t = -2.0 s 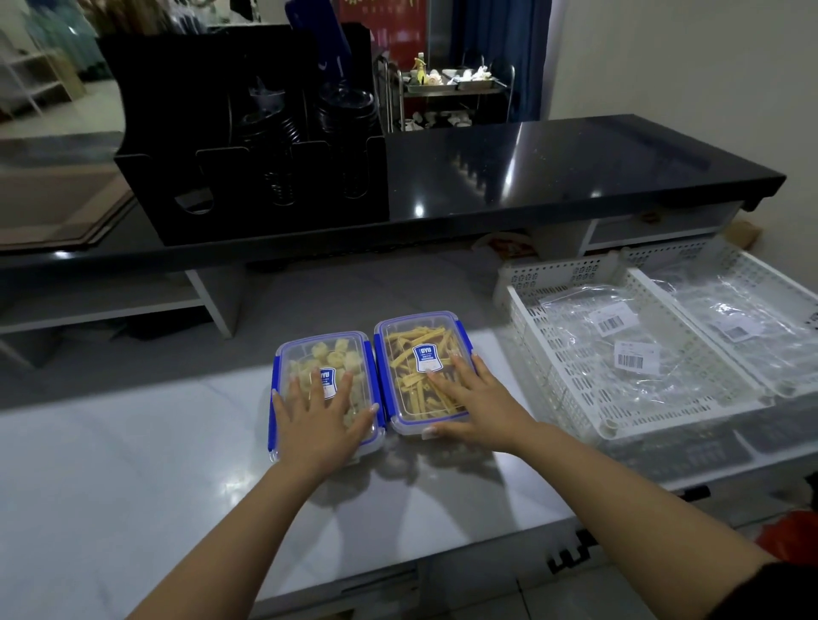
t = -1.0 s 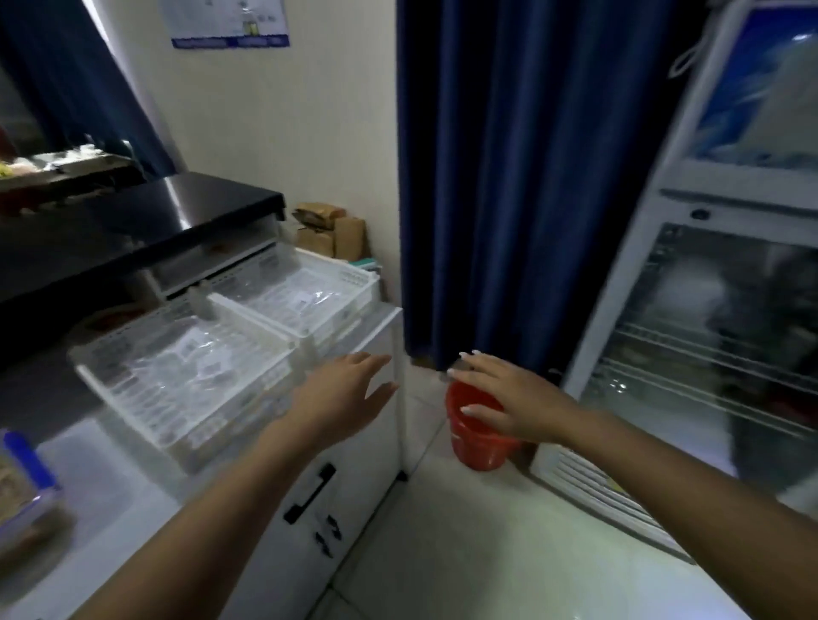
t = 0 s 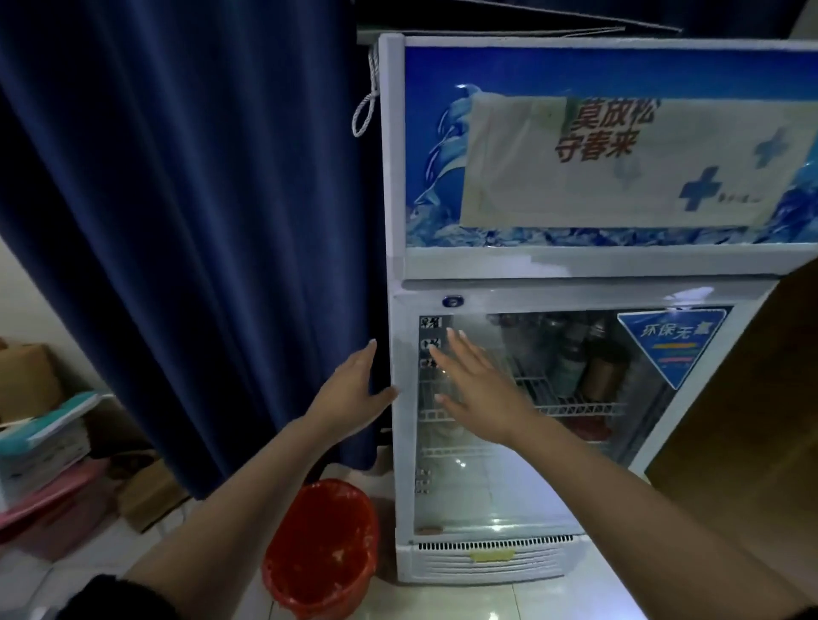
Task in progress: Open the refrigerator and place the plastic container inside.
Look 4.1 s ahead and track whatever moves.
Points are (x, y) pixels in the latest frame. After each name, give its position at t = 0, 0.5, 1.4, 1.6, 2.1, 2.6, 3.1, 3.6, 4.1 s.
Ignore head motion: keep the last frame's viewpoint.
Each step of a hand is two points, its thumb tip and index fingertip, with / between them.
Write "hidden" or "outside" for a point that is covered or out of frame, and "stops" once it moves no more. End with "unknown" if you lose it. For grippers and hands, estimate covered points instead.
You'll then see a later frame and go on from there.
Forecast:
white-framed glass refrigerator door: (543, 415) (543, 412) (594, 486) (663, 558) outside outside outside outside outside
left hand: (399, 386)/(374, 337) (427, 334)/(398, 320) (507, 532)/(468, 493) outside/(554, 537) outside outside outside outside unknown
right hand: (435, 390)/(432, 340) (437, 378)/(429, 330) (537, 584)/(544, 498) outside outside outside outside outside outside

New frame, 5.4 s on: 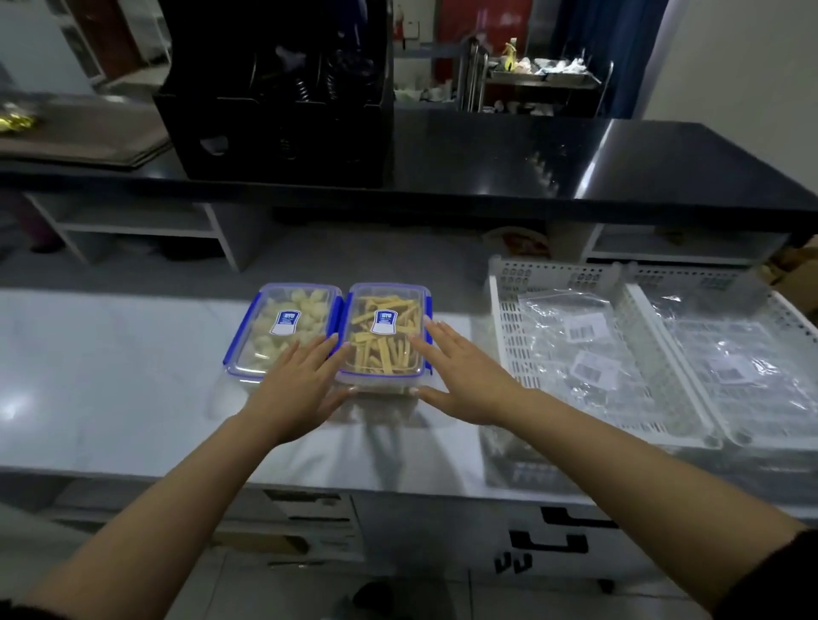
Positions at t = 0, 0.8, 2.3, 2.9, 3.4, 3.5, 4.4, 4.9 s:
blue-clip plastic container of yellow sticks: (385, 335) (390, 333) (647, 390) hidden hidden hidden hidden hidden
left hand: (354, 385)/(348, 337) (362, 369)/(368, 305) (577, 471)/(625, 314) unknown
right hand: (410, 385)/(410, 327) (394, 366)/(418, 319) (590, 499)/(704, 393) unknown

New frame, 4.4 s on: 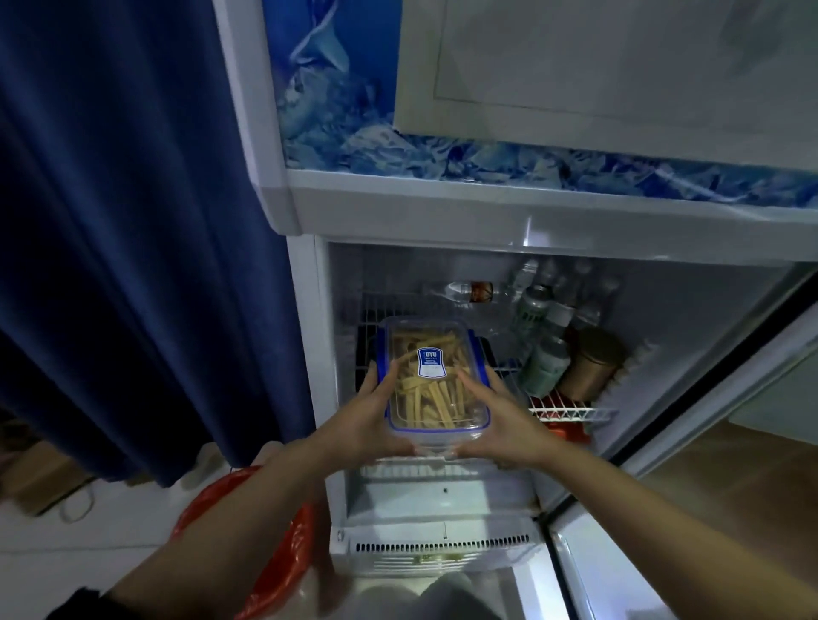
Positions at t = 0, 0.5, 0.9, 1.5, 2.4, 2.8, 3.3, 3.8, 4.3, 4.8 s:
blue-clip plastic container of yellow sticks: (432, 381) (417, 356) stops
left hand: (422, 446)/(401, 348) (413, 403)/(412, 360) (409, 403)/(404, 396) (417, 420)/(401, 373) outside unknown
right hand: (449, 457)/(451, 363) (431, 403)/(435, 348) (422, 407)/(429, 360) (424, 415)/(434, 367) outside unknown

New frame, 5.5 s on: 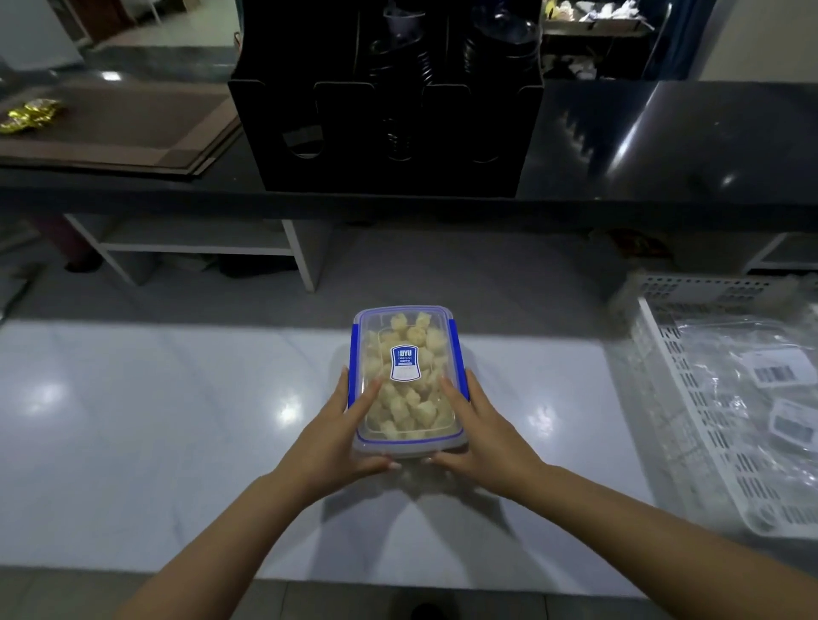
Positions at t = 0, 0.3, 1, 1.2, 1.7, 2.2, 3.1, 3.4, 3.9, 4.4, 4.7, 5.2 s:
blue-clip plastic container of pale round pieces: (406, 378) (415, 396) (576, 601) outside hidden hidden hidden hidden hidden hidden hidden hidden
left hand: (401, 460)/(381, 363) (398, 486)/(387, 387) outside outside unknown
right hand: (420, 454)/(441, 361) (431, 482)/(448, 386) outside outside unknown

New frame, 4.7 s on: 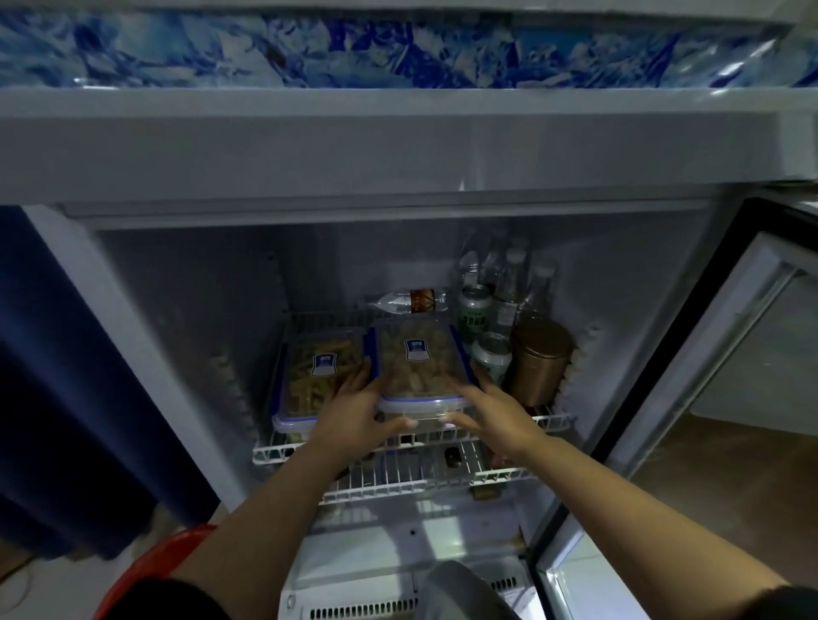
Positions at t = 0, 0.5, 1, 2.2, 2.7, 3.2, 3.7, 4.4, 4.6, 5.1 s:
white-framed glass refrigerator door: (722, 441) (722, 441) (722, 441) (722, 441) (722, 441) (722, 441) (722, 441) outside outside hidden
left hand: (413, 417)/(395, 362) (411, 409)/(395, 356) (380, 405)/(366, 356) (370, 402)/(364, 360) (305, 435)/(313, 367) outside/(455, 458) unknown
right hand: (443, 415)/(440, 374) (445, 426)/(437, 385) (447, 414)/(429, 377) (462, 422)/(445, 377) (428, 463)/(417, 380) outside/(639, 531) unknown

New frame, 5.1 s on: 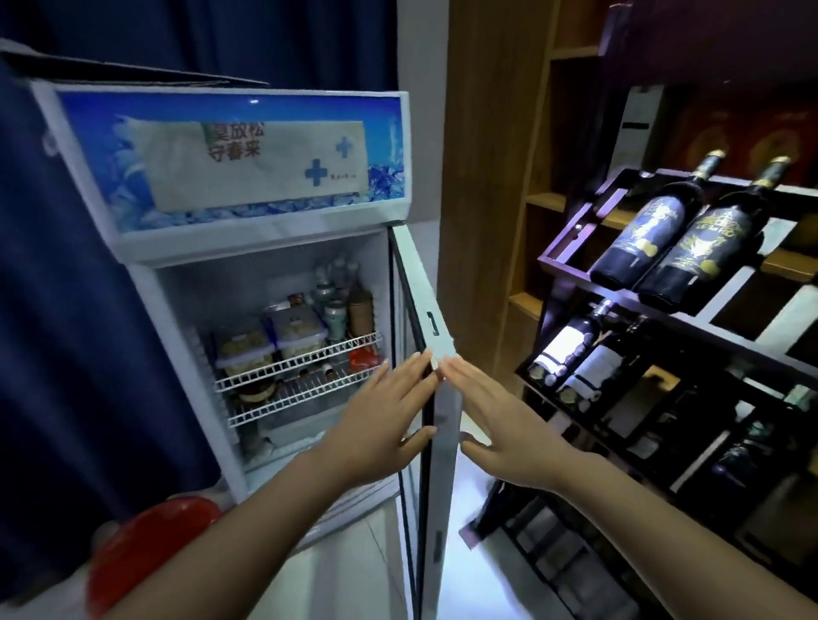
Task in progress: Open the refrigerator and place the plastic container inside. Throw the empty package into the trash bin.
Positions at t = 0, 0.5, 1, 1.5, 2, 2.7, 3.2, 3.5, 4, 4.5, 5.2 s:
white-framed glass refrigerator door: (423, 415) (339, 405) (302, 353) (304, 323) (300, 320) (293, 324) (295, 329) (295, 329) (295, 329) hidden hidden
left hand: (440, 423)/(444, 359) (264, 410)/(261, 349) (187, 360)/(161, 307) (154, 327)/(127, 278) (161, 326)/(136, 282) (161, 329)/(141, 287) (163, 318)/(130, 284) (112, 361)/(70, 333) outside outside unknown
right hand: (452, 431)/(440, 359) (298, 398)/(293, 337) (218, 362)/(203, 311) (224, 323)/(200, 286) (218, 309)/(197, 273) (213, 302)/(195, 269) (202, 307)/(185, 273) (169, 343)/(141, 314) outside outside unknown

